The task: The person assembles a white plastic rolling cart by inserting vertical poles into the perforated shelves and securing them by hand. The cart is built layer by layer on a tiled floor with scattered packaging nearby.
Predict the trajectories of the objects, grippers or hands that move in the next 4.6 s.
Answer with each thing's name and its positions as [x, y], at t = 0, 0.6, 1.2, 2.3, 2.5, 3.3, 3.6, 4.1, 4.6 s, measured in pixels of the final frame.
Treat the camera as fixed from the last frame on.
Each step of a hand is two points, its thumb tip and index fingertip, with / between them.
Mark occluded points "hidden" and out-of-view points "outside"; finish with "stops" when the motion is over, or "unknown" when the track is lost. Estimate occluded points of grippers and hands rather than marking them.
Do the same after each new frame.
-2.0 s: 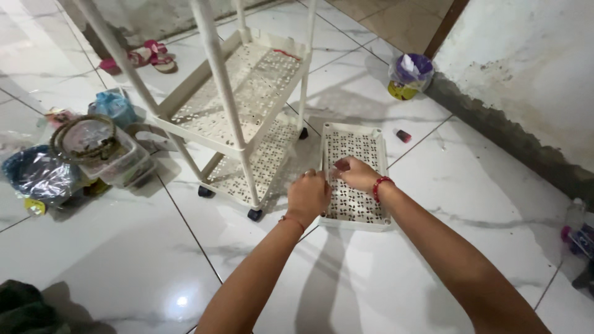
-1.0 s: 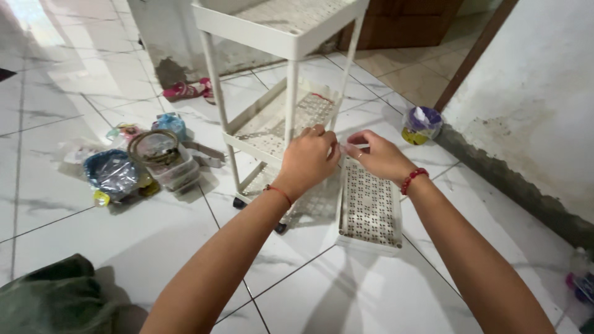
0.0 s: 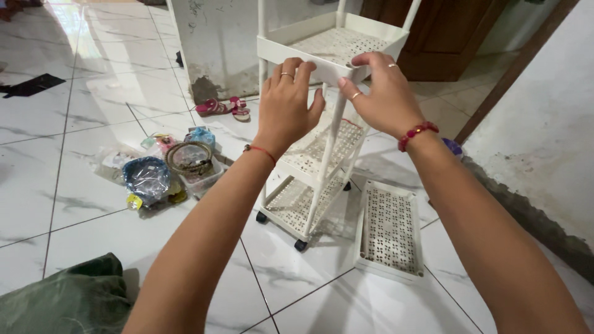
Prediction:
white plastic pole: [263, 17] [263, 17] [263, 17] [263, 17] [263, 17] [263, 17] [263, 17] [317, 14] [315, 22]
left hand: [318, 93]/[311, 66] [303, 65]/[296, 51] [319, 74]/[311, 57] [335, 91]/[340, 59] [308, 70]/[305, 53] [311, 60]/[307, 60] [315, 65]/[310, 62] [327, 64]/[325, 52] [335, 62]/[323, 66]
right hand: [342, 82]/[356, 61] [342, 82]/[330, 59] [363, 79]/[350, 63] [394, 78]/[380, 62] [389, 70]/[385, 61] [346, 61]/[341, 57] [331, 32]/[326, 35] outside/[308, 6] outside/[320, 11]

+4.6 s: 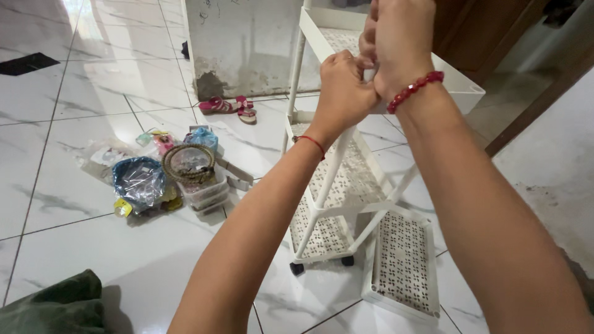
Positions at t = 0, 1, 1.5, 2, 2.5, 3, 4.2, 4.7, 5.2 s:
white plastic rolling cart: [345, 174] [355, 169] [354, 180] [359, 180] [359, 177] [362, 175] [351, 175] stops
white plastic pole: [382, 28] [405, 13] [403, 44] [402, 50] [419, 48] [434, 44] [404, 40] [389, 41] [386, 36]
left hand: [385, 76]/[368, 79] [383, 80]/[372, 89] [387, 71]/[376, 65] [395, 74]/[366, 84] [381, 78]/[374, 82] [389, 79]/[386, 81] [381, 90]/[372, 85] [387, 86]/[376, 79] [388, 84]/[385, 78]
right hand: outside/[385, 15] outside/[406, 25] [378, 12]/[382, 34] [381, 17]/[396, 38] [390, 12]/[403, 38] [394, 14]/[420, 44] outside/[387, 20] outside/[395, 25] outside/[393, 24]

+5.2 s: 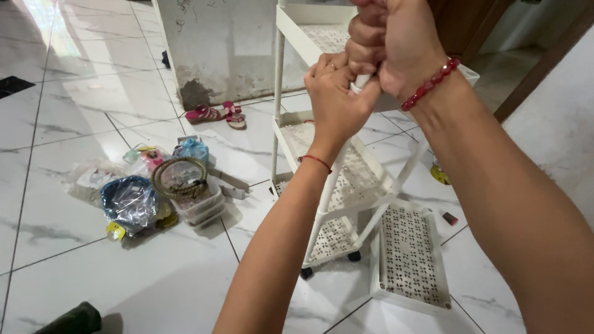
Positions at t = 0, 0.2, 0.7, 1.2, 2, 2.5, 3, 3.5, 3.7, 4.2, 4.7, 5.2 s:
white plastic pole: [377, 33] [379, 32] [383, 33] [378, 33] [383, 29] [385, 31] [389, 34] [385, 31] [382, 30] [398, 36] [427, 54] [473, 87]
left hand: [377, 80]/[373, 74] [377, 80]/[375, 75] [383, 80]/[375, 77] [381, 76]/[370, 61] [378, 77]/[373, 72] [379, 76]/[372, 75] [385, 74]/[378, 70] [373, 84]/[369, 75] [371, 80]/[368, 80] [372, 78]/[367, 84] [377, 75]/[369, 76] [427, 121]/[430, 103]
right hand: outside/[378, 16] outside/[400, 21] outside/[409, 22] outside/[367, 19] outside/[377, 8] outside/[403, 18] outside/[406, 22] outside/[372, 26] [362, 1]/[377, 37] outside/[418, 17] [407, 20]/[413, 58] [450, 68]/[447, 110]

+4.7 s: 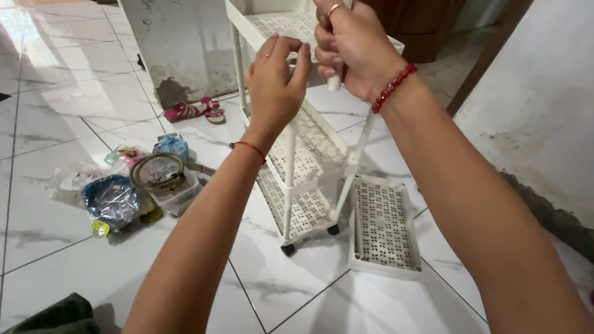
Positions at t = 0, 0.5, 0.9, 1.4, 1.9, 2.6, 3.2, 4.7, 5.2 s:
white plastic pole: [343, 23] [387, 51] [430, 92] [441, 132] [417, 160] [386, 203] [371, 217] [365, 224] [365, 224]
left hand: [307, 49]/[302, 50] [353, 87]/[352, 70] [394, 134]/[396, 122] [412, 173]/[412, 162] [402, 197]/[399, 186] [385, 225]/[383, 217] [375, 239]/[370, 231] [368, 237]/[367, 227] [367, 224]/[364, 214]
right hand: outside/[332, 29] [363, 34]/[369, 74] [403, 95]/[407, 124] [416, 143]/[417, 164] [405, 175]/[398, 185] [385, 215]/[375, 220] [368, 226]/[365, 230] [365, 230]/[364, 227] [366, 218]/[373, 207]

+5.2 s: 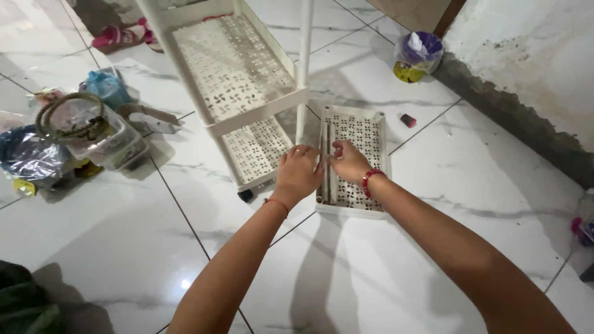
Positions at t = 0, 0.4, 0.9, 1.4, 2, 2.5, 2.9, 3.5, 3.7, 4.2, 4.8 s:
white plastic rolling cart: [232, 67] [232, 67] [232, 67] [232, 67] [232, 67] [227, 62] [235, 75] stops
left hand: [322, 164]/[319, 152] [306, 153]/[306, 141] [272, 132]/[272, 114] [217, 103]/[221, 95] [142, 49]/[131, 37] [155, 48]/[152, 30] outside outside outside outside outside
right hand: [326, 157]/[337, 143] [322, 147]/[332, 133] [297, 129]/[309, 112] [257, 102]/[272, 77] [161, 37]/outside outside outside outside outside outside outside

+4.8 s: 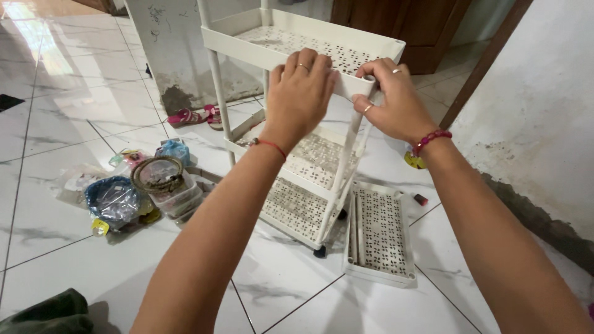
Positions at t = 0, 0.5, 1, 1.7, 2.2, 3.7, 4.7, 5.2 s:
white plastic rolling cart: [306, 158] [303, 153] [300, 153] [308, 156] [303, 159] [292, 154] [313, 149] [310, 149]
left hand: [333, 76]/[326, 66] [289, 60]/[278, 51] [292, 66]/[285, 53] [325, 76]/[309, 64] [316, 79]/[307, 61] [239, 70]/[229, 51] [302, 82]/[288, 70] [309, 85]/[301, 67]
right hand: [356, 102]/[359, 79] [333, 87]/[328, 67] [347, 85]/[342, 67] [376, 85]/[374, 73] [363, 90]/[372, 69] [302, 82]/[307, 70] [353, 73]/[349, 77] [281, 46]/[291, 49]

